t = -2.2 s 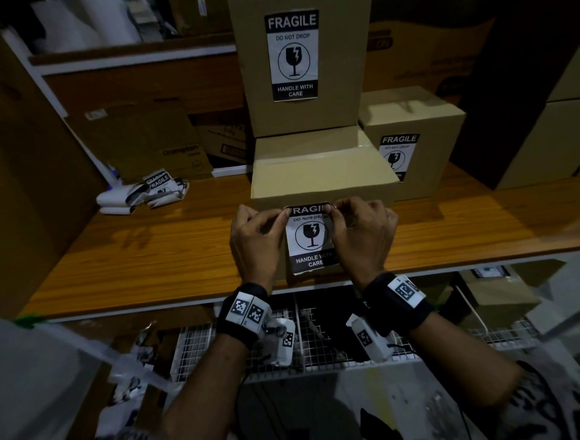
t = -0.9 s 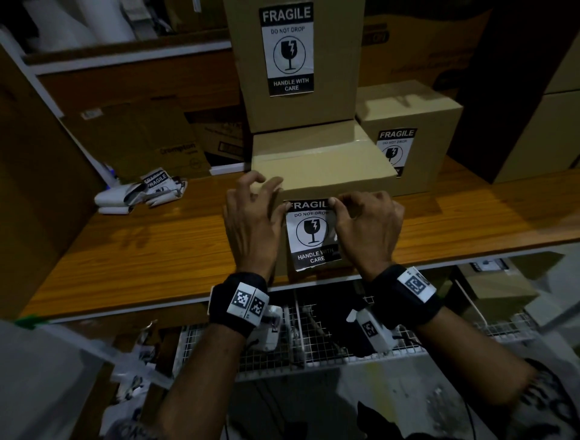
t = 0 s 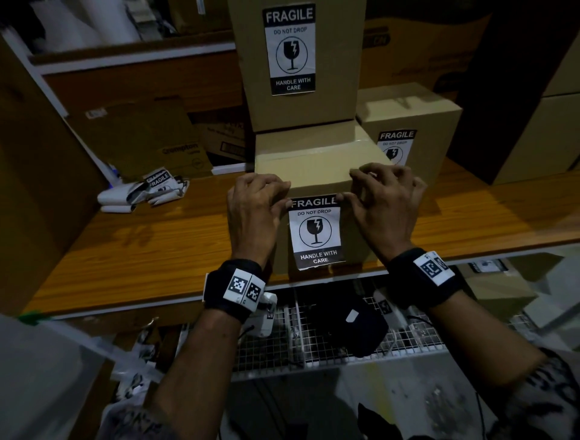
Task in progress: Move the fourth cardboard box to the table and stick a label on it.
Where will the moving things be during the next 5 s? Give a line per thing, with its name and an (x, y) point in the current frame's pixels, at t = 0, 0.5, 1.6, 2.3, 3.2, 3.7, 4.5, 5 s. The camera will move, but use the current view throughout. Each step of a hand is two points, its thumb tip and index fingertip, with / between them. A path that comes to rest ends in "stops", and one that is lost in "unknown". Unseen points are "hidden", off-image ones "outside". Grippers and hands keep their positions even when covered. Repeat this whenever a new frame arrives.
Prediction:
left hand: (288, 205)/(285, 186) (298, 200)/(285, 187) (286, 239)/(284, 184) (285, 233)/(282, 185) (272, 225)/(282, 185) (272, 230)/(281, 185) stops
right hand: (343, 194)/(357, 171) (334, 191)/(356, 177) (317, 228)/(364, 176) (308, 247)/(350, 215) (304, 259)/(346, 229) (307, 239)/(348, 231) (323, 236)/(359, 221) (331, 207)/(359, 185)

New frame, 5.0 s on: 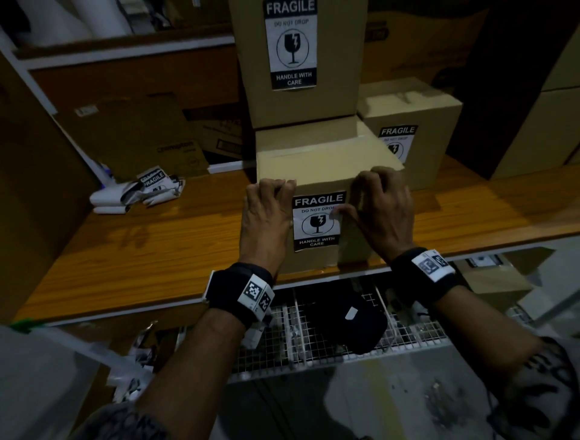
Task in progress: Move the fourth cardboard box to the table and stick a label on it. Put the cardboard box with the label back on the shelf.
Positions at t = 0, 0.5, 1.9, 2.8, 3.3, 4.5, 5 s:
fragile label sticker: (318, 221) (318, 223) (443, 200) (448, 183) (502, 164) (456, 30) (448, 32)
cardboard box: (325, 197) (326, 204) (460, 216) (467, 199) (529, 182) (470, 30) (464, 29)
left hand: (279, 230)/(286, 184) (296, 211)/(289, 185) (385, 118)/(391, 136) (396, 120)/(402, 130) (464, 67)/(455, 95) outside outside
right hand: (337, 205)/(365, 181) (362, 173)/(373, 171) (575, 91)/(510, 134) (557, 80)/(510, 122) outside/(573, 96) outside outside

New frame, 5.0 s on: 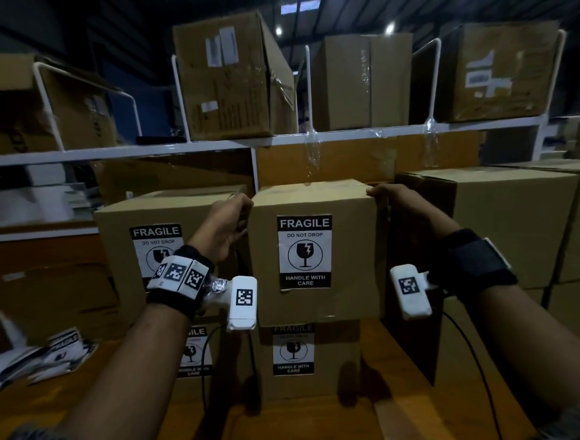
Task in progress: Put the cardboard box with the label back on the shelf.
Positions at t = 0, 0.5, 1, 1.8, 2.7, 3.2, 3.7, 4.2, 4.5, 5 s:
fragile label sticker: (304, 252) (300, 247) (293, 241) (285, 241) stops
cardboard box: (315, 253) (312, 248) (303, 244) stops
left hand: (252, 202)/(255, 202) (249, 202)/(249, 192) (242, 214)/(243, 196) (209, 228)/(205, 186) (246, 282)/(241, 241) (243, 290)/(241, 246) (243, 273)/(239, 235) (254, 216)/(250, 195) (253, 219)/(247, 201) (248, 218)/(247, 203)
right hand: (364, 190)/(367, 198) (360, 194)/(363, 189) (352, 223)/(356, 185) (340, 223)/(348, 185) (298, 269)/(301, 236) (306, 306)/(275, 277) (281, 281)/(279, 255) (267, 226)/(293, 233) (264, 287)/(287, 278) (265, 279)/(290, 266)

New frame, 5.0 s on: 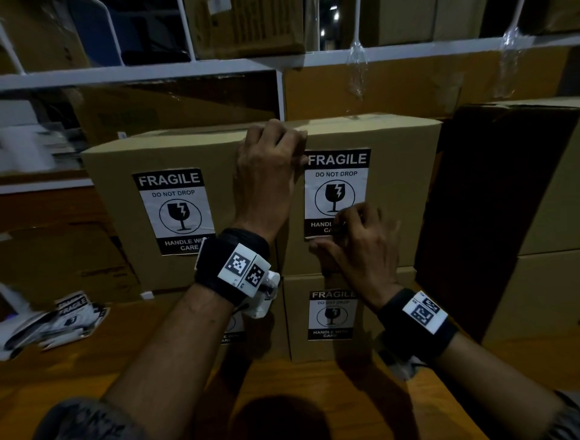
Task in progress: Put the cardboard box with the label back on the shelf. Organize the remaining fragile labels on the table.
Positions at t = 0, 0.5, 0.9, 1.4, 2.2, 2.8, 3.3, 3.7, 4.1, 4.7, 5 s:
left hand: (298, 161)/(294, 140) (292, 155)/(295, 134) (294, 144)/(292, 134) (318, 157)/(299, 133) (311, 231)/(295, 138) (303, 187)/(303, 130) (286, 184)/(306, 134) (260, 262)/(266, 228) (198, 281)/(203, 264) (22, 362)/(27, 348) outside
right hand: (313, 240)/(343, 223) (329, 152)/(351, 127) (315, 158)/(351, 136) (359, 157)/(386, 112) (341, 242)/(398, 184) (359, 191)/(368, 153) (369, 234)/(370, 193) (345, 277)/(331, 232) (306, 306)/(303, 265) (91, 361)/(85, 354) (37, 366)/(38, 360)

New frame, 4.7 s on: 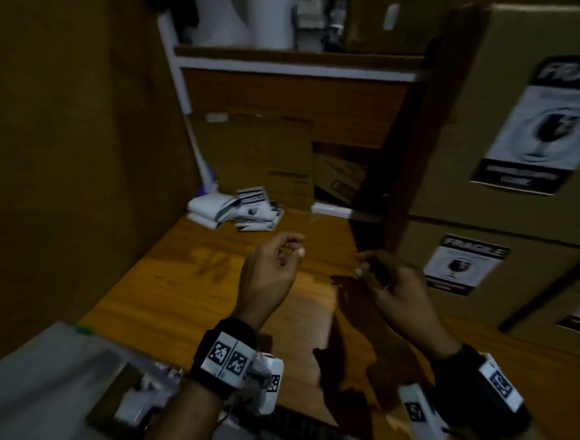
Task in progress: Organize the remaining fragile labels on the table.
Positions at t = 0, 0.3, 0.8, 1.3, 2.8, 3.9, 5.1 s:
long strip of fragile labels: (213, 210) (213, 210) (212, 210) (215, 217) (280, 218) (263, 233) (252, 263)
left hand: (300, 248)/(302, 237) (225, 253)/(224, 244) (183, 207)/(183, 199) (177, 201)/(176, 194) (237, 223)/(235, 213) (206, 191)/(207, 189) (277, 291)/(297, 277)
right hand: (357, 268)/(352, 260) (289, 252)/(287, 247) (230, 201)/(234, 209) (215, 190)/(216, 203) (276, 238)/(281, 198) (316, 253)/(315, 247) (288, 327)/(300, 304)

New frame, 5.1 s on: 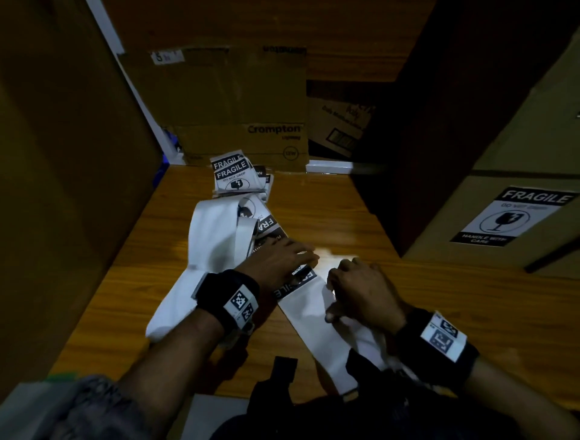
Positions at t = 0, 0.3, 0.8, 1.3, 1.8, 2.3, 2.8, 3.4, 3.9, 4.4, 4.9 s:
long strip of fragile labels: (254, 243) (254, 248) (252, 249) (252, 261) (316, 245) (306, 125) (293, 91) (273, 17) (262, 54) (267, 73) (245, 67)
left hand: (298, 276)/(317, 255) (300, 274)/(317, 258) (298, 278)/(320, 260) (312, 293)/(326, 267) (338, 230)/(331, 221) (304, 103)/(289, 103) outside outside outside outside outside
right hand: (322, 316)/(328, 286) (330, 295)/(344, 284) (330, 329)/(327, 284) (364, 320)/(347, 311) (381, 235)/(371, 224) (339, 114)/(400, 79) outside (289, 20)/outside (281, 3)/outside (286, 25)/outside outside

